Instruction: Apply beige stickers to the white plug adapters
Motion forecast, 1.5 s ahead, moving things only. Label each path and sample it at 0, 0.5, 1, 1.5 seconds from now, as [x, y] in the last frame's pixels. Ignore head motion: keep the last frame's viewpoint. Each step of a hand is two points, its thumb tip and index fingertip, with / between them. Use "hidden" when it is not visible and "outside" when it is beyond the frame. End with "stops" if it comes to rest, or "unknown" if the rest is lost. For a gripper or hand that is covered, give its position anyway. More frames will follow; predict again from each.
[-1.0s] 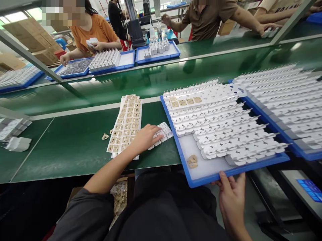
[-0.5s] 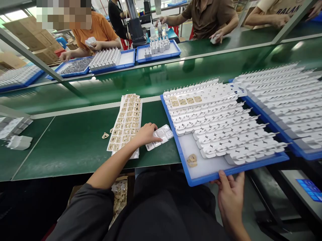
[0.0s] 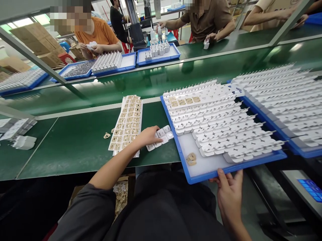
white label sheet: [160, 137] [145, 137] [116, 156] [115, 171]
blue tray of white adapters: [217, 129] [218, 130] [207, 115] [207, 115]
left hand: [162, 141]/[160, 132] [146, 134]/[146, 129] [116, 154]/[115, 144] [113, 170]/[115, 161]
right hand: [217, 168]/[238, 160] [217, 166]/[236, 156] [219, 163]/[236, 154] [122, 165]/[125, 161]

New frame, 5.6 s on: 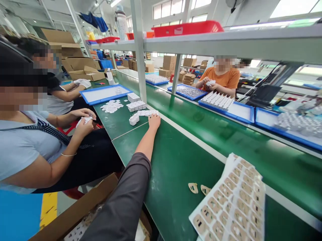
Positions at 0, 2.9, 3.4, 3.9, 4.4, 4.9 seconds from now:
white label sheet: [148, 113] [159, 130] stops

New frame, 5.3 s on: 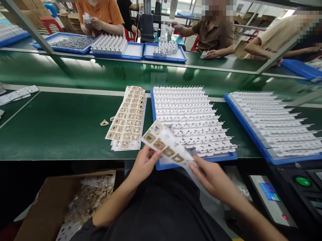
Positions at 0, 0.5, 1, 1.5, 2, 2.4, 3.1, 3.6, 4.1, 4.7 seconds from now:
partly used sticker sheet: [176, 153] [169, 148] [159, 150] [152, 146] stops
white plug adapter: hidden hidden hidden [164, 125] [174, 144] [166, 155] [161, 153] stops
beige sticker: [178, 158] [163, 155] [157, 154] [181, 171] [181, 169] [167, 173] [166, 162] [167, 155] [166, 153] [164, 154]
left hand: [163, 153]/[163, 142] [149, 136]/[150, 132] [146, 130]/[146, 129] [167, 136]/[164, 122] [174, 146]/[167, 139] [166, 165]/[163, 152] [163, 159]/[162, 146] [163, 160]/[161, 147] [164, 160]/[162, 148] [162, 160]/[161, 150]
right hand: [193, 165]/[190, 166] [176, 159]/[174, 150] [162, 157]/[161, 157] [187, 171]/[185, 172] [186, 168]/[185, 169] [172, 168]/[173, 169] [171, 157]/[171, 157] [173, 151]/[173, 151] [172, 150]/[172, 149] [169, 149]/[171, 147]

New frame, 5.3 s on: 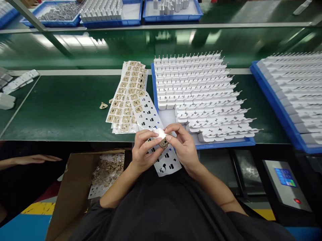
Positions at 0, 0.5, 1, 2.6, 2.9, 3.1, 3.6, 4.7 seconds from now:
white plug adapter: [161, 137] [159, 138] [156, 137] [49, 87] [40, 80] [46, 84] stops
beige sticker scraps: [104, 105] [104, 105] [104, 105] [104, 105] [104, 105] [104, 105] [107, 100] [91, 167]
left hand: [163, 143]/[161, 140] [160, 144]/[155, 133] [159, 144]/[157, 139] [55, 89]/[49, 84] [47, 77]/[46, 80] [76, 81]/[71, 79] [113, 102]/[116, 95] [97, 161]/[97, 164]
right hand: [167, 135]/[166, 134] [169, 141]/[167, 141] [161, 136]/[161, 135] [170, 141]/[166, 138] [165, 140]/[161, 134] [160, 141]/[157, 134] [161, 141]/[157, 136] [162, 142]/[156, 139]

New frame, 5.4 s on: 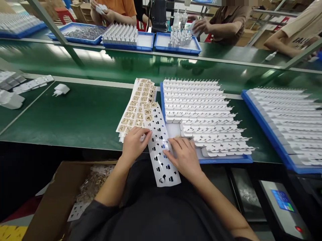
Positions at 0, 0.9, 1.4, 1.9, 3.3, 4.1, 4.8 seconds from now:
partly used sticker sheet: [160, 144] [159, 142] [166, 158] [165, 152] [153, 140] stops
white plug adapter: hidden hidden hidden hidden [175, 138] [170, 146] [170, 147]
beige sticker: hidden [154, 132] [167, 147] [164, 143] [176, 161] [176, 150] [174, 148]
left hand: [150, 133]/[150, 134] [155, 139]/[154, 132] [166, 148]/[168, 143] [159, 130]/[160, 138] [167, 137]/[163, 132] [168, 153]/[168, 140] [170, 155]/[171, 141]
right hand: [166, 149]/[168, 140] [178, 158]/[175, 152] [173, 146]/[172, 143] [170, 146]/[168, 147] [181, 159]/[181, 159] [182, 147]/[182, 146] [180, 145]/[180, 144]

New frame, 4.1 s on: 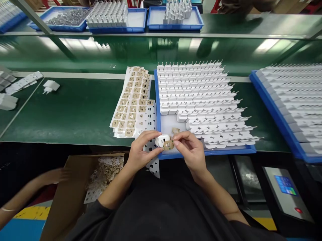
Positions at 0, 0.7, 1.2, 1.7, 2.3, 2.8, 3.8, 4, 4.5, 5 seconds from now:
white plug adapter: [162, 141] [162, 142] [162, 141] [163, 139] [162, 141] [161, 142] [52, 81] [45, 77] [53, 82] [53, 82]
beige sticker: [169, 145] [166, 143] [164, 142] [163, 141] [166, 146] [161, 144] hidden hidden hidden hidden
left hand: [162, 148]/[161, 134] [164, 149]/[163, 135] [164, 149]/[163, 136] [162, 147]/[160, 137] [164, 148]/[163, 145] [161, 148]/[157, 137] [58, 73]/[55, 76] [62, 69]/[61, 74] [146, 103]/[147, 95] [144, 100]/[145, 96]
right hand: [175, 141]/[175, 140] [173, 139]/[172, 138] [169, 139]/[170, 138] [164, 145]/[166, 133] [169, 141]/[167, 139] [167, 147]/[164, 147] [167, 141]/[161, 137] [164, 141]/[157, 137] [162, 141]/[155, 137] [163, 144]/[157, 139]

